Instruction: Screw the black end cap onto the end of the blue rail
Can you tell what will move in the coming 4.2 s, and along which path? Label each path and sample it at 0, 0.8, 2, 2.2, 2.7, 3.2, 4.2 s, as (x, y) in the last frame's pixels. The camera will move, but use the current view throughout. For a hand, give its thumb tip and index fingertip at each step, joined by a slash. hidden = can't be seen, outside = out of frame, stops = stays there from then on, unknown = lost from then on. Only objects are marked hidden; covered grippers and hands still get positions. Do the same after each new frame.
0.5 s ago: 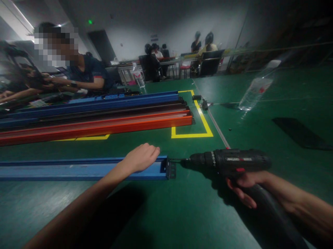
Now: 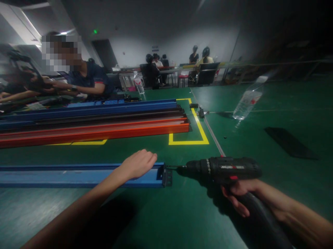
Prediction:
black cordless drill: (232, 171) (231, 171) (231, 170) (232, 171) (233, 171) (237, 170) (241, 173)
blue rail with black end cap: (79, 176) (76, 178) (72, 177) (75, 177) (75, 178) (70, 180) (67, 180)
left hand: (152, 160)/(152, 160) (155, 158)/(152, 160) (154, 157)/(152, 162) (153, 158)/(152, 161) (155, 157)/(152, 162) (164, 192)/(171, 173) (164, 192)/(166, 179)
right hand: (233, 190)/(227, 195) (234, 186)/(223, 193) (232, 189)/(226, 194) (232, 190)/(226, 196) (235, 190)/(223, 192) (243, 192)/(226, 192) (252, 197)/(234, 197)

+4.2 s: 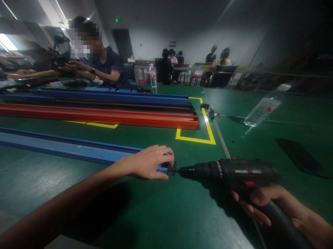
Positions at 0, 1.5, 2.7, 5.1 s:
black cordless drill: (246, 175) (242, 178) (238, 175) (256, 177)
blue rail with black end cap: (86, 151) (89, 150) (67, 151) (96, 145)
left hand: (167, 179)/(170, 168) (168, 179)/(170, 167) (169, 184)/(172, 166) (111, 155)/(118, 140)
right hand: (254, 199)/(236, 196) (247, 201)/(235, 204) (245, 195)/(226, 201) (290, 197)/(270, 174)

